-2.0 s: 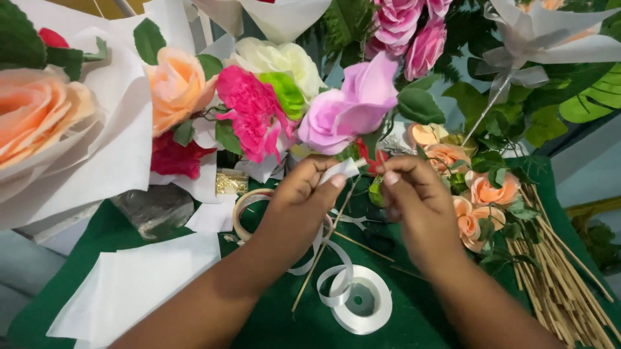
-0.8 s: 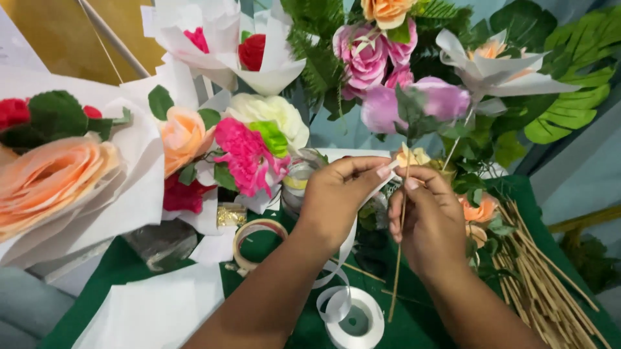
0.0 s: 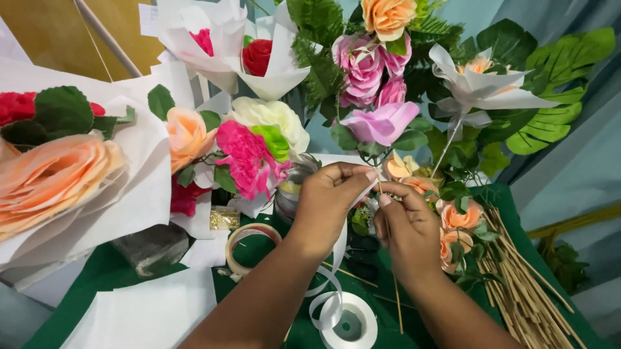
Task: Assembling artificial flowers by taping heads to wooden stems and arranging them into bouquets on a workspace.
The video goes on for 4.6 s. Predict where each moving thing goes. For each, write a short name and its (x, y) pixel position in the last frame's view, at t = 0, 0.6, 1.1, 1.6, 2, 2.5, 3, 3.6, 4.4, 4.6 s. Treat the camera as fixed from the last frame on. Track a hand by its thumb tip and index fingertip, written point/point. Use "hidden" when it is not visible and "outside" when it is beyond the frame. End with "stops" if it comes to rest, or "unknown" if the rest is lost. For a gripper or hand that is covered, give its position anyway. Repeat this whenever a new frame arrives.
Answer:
lilac artificial roses on wooden stem: (378, 134) (377, 135) (374, 139) (362, 143) (367, 144) (354, 145) (369, 139) (367, 147) (370, 137) (364, 139)
white satin ribbon: (340, 247) (341, 245) (341, 245) (334, 264) (338, 258) (338, 255) (339, 252) (346, 246) stops
left hand: (374, 174)/(375, 171) (373, 172)/(366, 175) (372, 173)/(364, 176) (362, 179)/(368, 192) (362, 180)/(367, 183) (363, 182)/(369, 186) (367, 177)/(368, 178) (373, 178)/(377, 175) (368, 175)/(368, 176) (366, 175)/(368, 176)
right hand: (385, 199)/(376, 185) (383, 199)/(374, 192) (382, 202)/(375, 193) (376, 203)/(371, 188) (377, 203)/(368, 190) (372, 205)/(366, 193) (381, 201)/(370, 190) (374, 204)/(368, 192) (373, 202)/(375, 189) (374, 200)/(376, 194)

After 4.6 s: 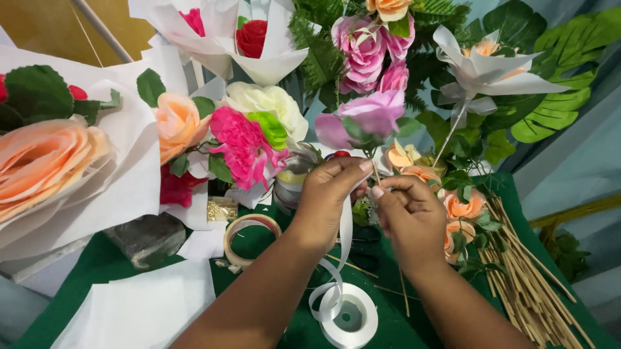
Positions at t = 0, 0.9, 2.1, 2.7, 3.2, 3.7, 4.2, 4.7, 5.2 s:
lilac artificial roses on wooden stem: (367, 126) (361, 129) stops

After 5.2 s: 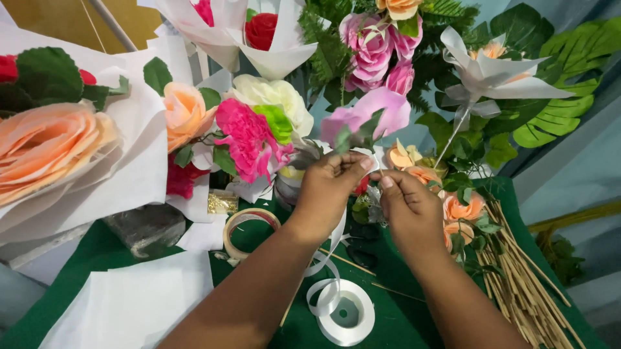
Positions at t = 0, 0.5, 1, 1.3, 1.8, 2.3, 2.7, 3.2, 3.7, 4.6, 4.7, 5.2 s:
lilac artificial roses on wooden stem: (365, 126) (372, 127) (367, 131) (368, 125) (363, 123) (354, 128) (342, 119) (362, 109) (363, 112) (400, 106) (396, 103) (386, 99)
white satin ribbon: (337, 236) (345, 235) (342, 234) (338, 232) (341, 233) (342, 236) (325, 242) (338, 240) (339, 241) (342, 259) stops
left hand: (370, 161)/(369, 159) (375, 168)/(378, 167) (375, 173)/(377, 171) (372, 169)/(369, 164) (372, 169)/(371, 168) (375, 169)/(372, 170) (365, 160)/(362, 160) (377, 172)/(377, 171) (376, 175)/(378, 173) (386, 170)/(388, 170) stops
right hand: (388, 179)/(373, 179) (385, 180)/(373, 188) (380, 183)/(385, 181) (380, 178)/(377, 177) (374, 183)/(379, 182) (379, 181)/(379, 184) (374, 185)/(374, 181) (385, 181)/(381, 176) (390, 180)/(379, 184) (393, 189)/(389, 194) (393, 189)/(389, 196) (397, 186)/(384, 195)

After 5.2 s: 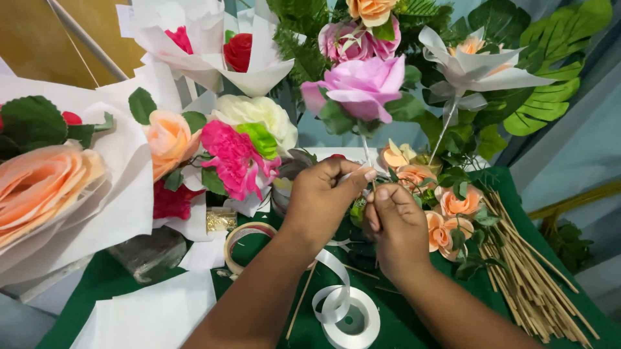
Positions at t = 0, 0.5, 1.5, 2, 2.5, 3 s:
lilac artificial roses on wooden stem: (361, 102) (374, 103) (374, 104) (357, 95) (348, 94) (354, 93)
left hand: (368, 173)/(371, 171) (371, 174)/(376, 169) (382, 186)/(387, 180) (362, 170)/(362, 171) (366, 169)/(369, 166) (371, 174)/(368, 161)
right hand: (382, 187)/(371, 197) (375, 184)/(380, 189) (385, 183)/(373, 196) (366, 191)/(369, 190) (377, 186)/(376, 191) (384, 185)/(373, 194)

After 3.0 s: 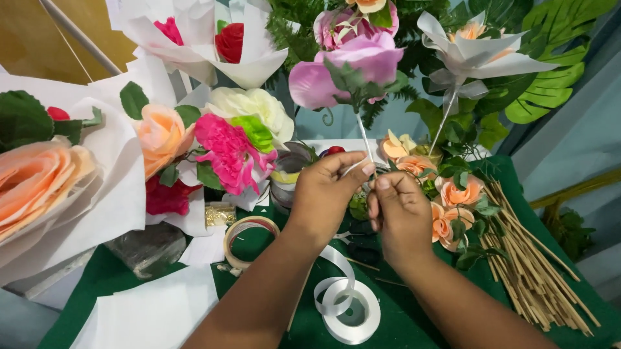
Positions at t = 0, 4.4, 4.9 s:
lilac artificial roses on wooden stem: (351, 83) (322, 87) (321, 91)
left hand: (370, 166)/(367, 153) (338, 163)/(338, 159) (343, 164)/(343, 163)
right hand: (384, 178)/(373, 187) (386, 184)/(378, 194) (355, 172)/(349, 166)

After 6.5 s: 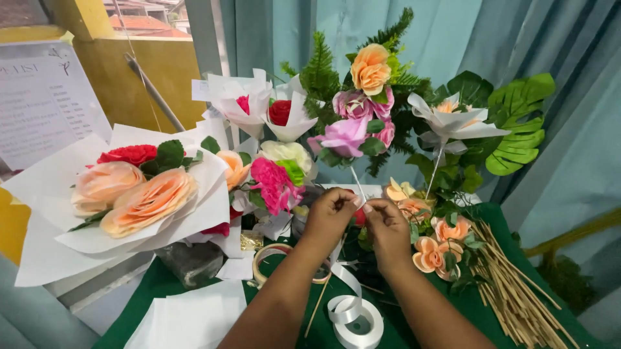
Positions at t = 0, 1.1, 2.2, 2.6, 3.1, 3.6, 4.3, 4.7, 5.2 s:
lilac artificial roses on wooden stem: (346, 143) (343, 143) (350, 145) (345, 143) (360, 140) (340, 143) (346, 138) (335, 145) (342, 141)
right hand: (367, 207)/(365, 206) (365, 207)/(361, 208) (365, 207)/(357, 212) (360, 212)/(359, 215) (365, 211)/(362, 222) (367, 209)/(366, 221) (358, 211)/(363, 209) stops

